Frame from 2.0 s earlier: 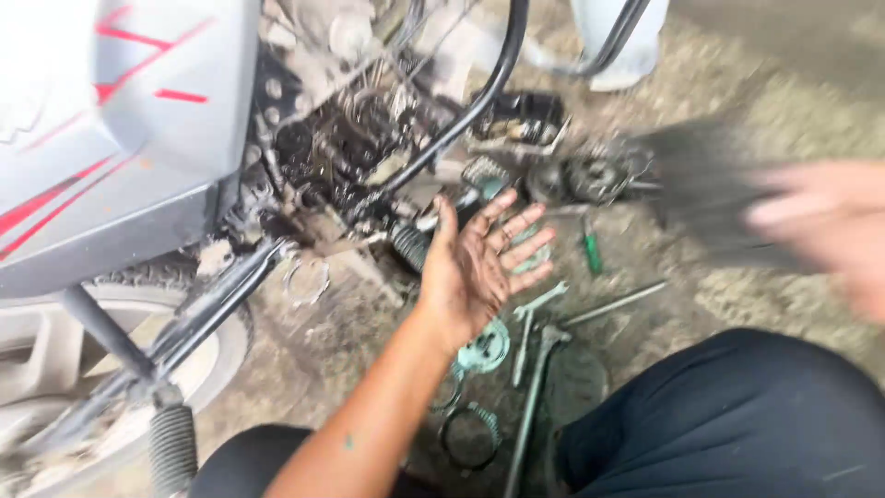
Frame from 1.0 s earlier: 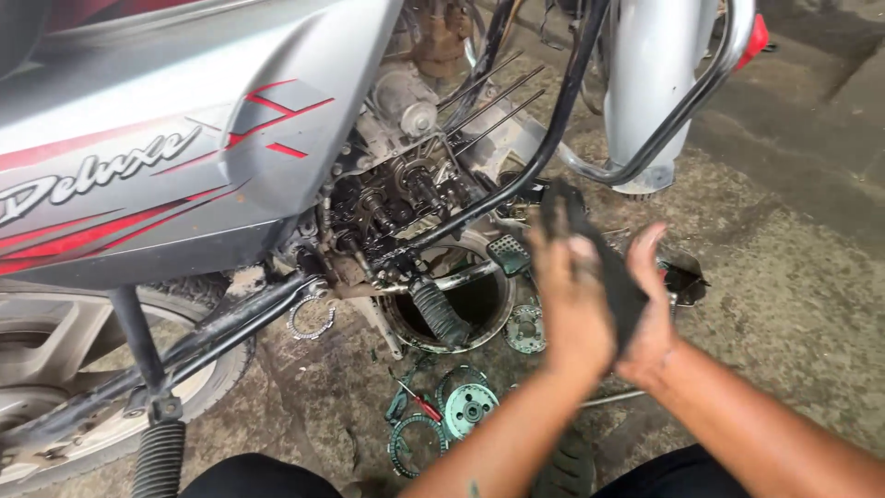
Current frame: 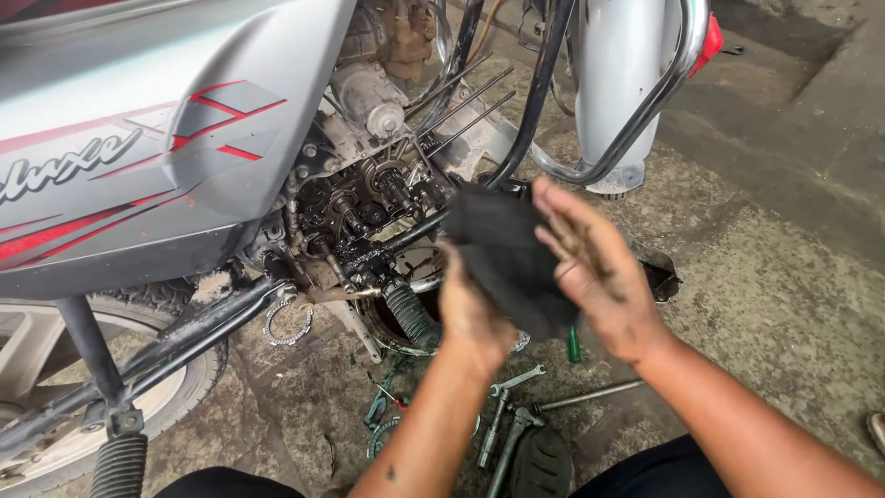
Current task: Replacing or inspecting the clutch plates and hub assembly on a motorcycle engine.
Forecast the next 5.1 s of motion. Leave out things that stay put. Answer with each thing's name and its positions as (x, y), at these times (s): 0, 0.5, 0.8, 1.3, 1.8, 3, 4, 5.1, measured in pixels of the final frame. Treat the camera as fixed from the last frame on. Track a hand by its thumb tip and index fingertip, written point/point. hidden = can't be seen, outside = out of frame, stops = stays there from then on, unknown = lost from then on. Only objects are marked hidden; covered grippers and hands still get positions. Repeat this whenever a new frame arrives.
dark grey cloth rag: (509, 260) (458, 248) (565, 223) (501, 304) (562, 249) (499, 314) (482, 362) (526, 266)
left hand: (466, 238)/(518, 223) (399, 217)/(434, 216) (577, 270)/(552, 190) (527, 252)/(468, 194) (561, 298)/(493, 192) (515, 343)/(541, 315) (553, 273)/(546, 254) (460, 226)/(504, 235)
right hand: (530, 286)/(523, 218) (608, 240)/(507, 224) (580, 230)/(534, 225) (531, 329)/(516, 280) (568, 257)/(551, 254) (505, 346)/(479, 293) (491, 371)/(453, 333) (527, 306)/(497, 280)

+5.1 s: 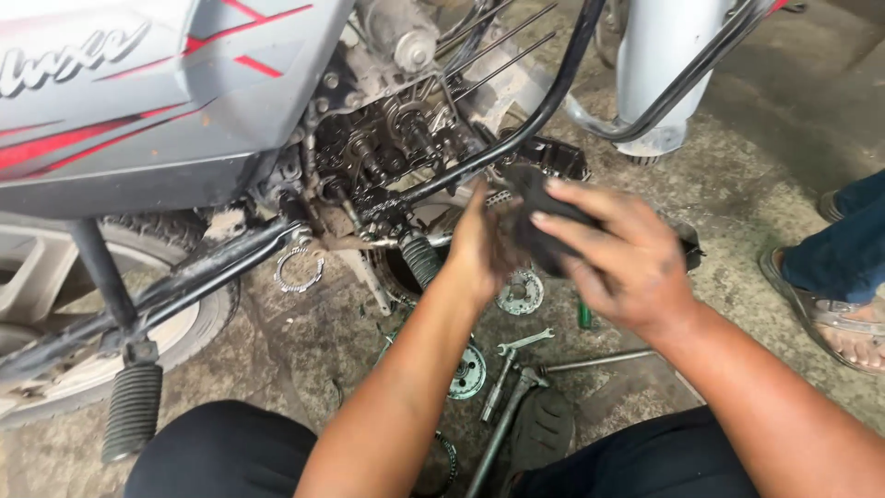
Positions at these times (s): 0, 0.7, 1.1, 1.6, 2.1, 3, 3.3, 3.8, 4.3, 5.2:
dark grey cloth rag: (550, 221) (496, 205) (526, 232) (545, 245) (593, 276) (604, 380) stops
clear plastic water bottle with green label: hidden hidden hidden hidden hidden (427, 331) (515, 301) (503, 269) outside (647, 264)
green bottle cap: hidden hidden hidden hidden hidden (385, 260) (503, 258) (416, 209) (343, 189) (367, 186)
left hand: (481, 175)/(525, 190) (452, 158)/(498, 169) (486, 188)/(517, 185) (442, 268)/(535, 244) outside (471, 342)/(422, 236) (556, 351)/(519, 228) (406, 213)/(434, 192) (340, 200)/(349, 190) (350, 193)/(370, 193)
right hand: (551, 261)/(525, 229) (517, 300)/(506, 223) (640, 226)/(547, 165) (531, 279)/(525, 241) (551, 276)/(568, 258) (544, 386)/(504, 278) (529, 385)/(525, 244) (520, 340)/(521, 230) (851, 235)/(848, 216) (631, 346)/(594, 300)

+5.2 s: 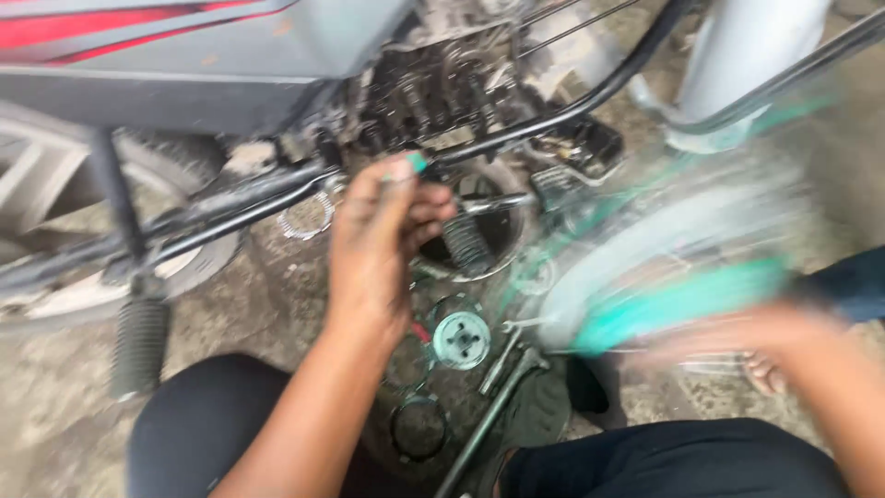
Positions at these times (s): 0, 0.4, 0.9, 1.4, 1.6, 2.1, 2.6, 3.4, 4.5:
clear plastic water bottle with green label: (671, 284) (659, 225) (611, 204) (721, 107) (550, 257) (572, 171) (724, 89) (669, 205) outside
green bottle cap: (413, 163) (401, 196) (408, 202) (410, 200) (409, 202) (403, 191) (405, 200) (470, 292) (682, 156)
left hand: (395, 169)/(412, 171) (387, 194)/(409, 201) (394, 192)/(421, 189) (396, 194)/(421, 193) (395, 195)/(421, 194) (391, 191)/(415, 190) (392, 190)/(417, 193) (448, 268)/(480, 283) (680, 110)/(687, 176)
right hand: (642, 366)/(607, 313) (690, 306)/(650, 216) (671, 263)/(645, 165) (663, 190)/(735, 95) (612, 264)/(614, 192) (618, 235)/(615, 167) (622, 210)/(657, 123) (735, 239)/(715, 141) outside

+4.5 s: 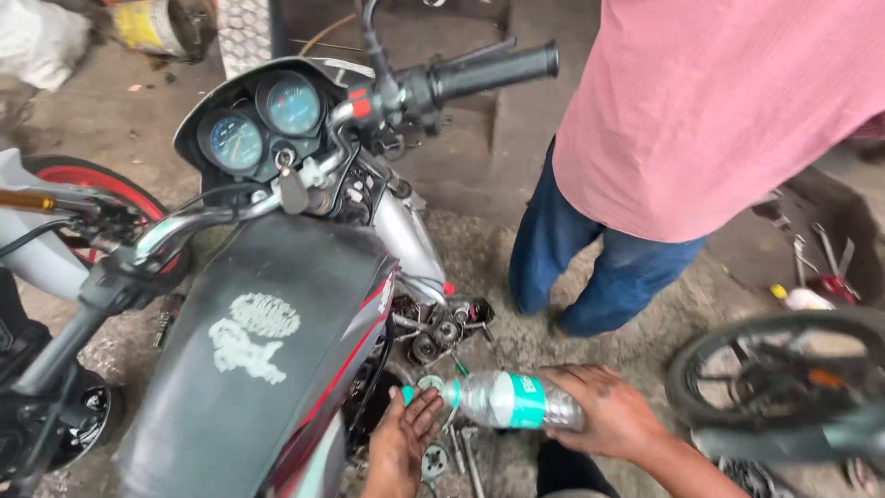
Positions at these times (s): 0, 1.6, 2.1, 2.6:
clear plastic water bottle with green label: (509, 400) (583, 182) (549, 171) (511, 159)
green bottle cap: (407, 394) (481, 181) (461, 214) (458, 182)
left hand: (389, 390)/(418, 386) (476, 170)/(484, 185) (449, 211)/(465, 211) (449, 180)/(466, 184)
right hand: (554, 433)/(541, 366) (612, 177)/(589, 151) unknown

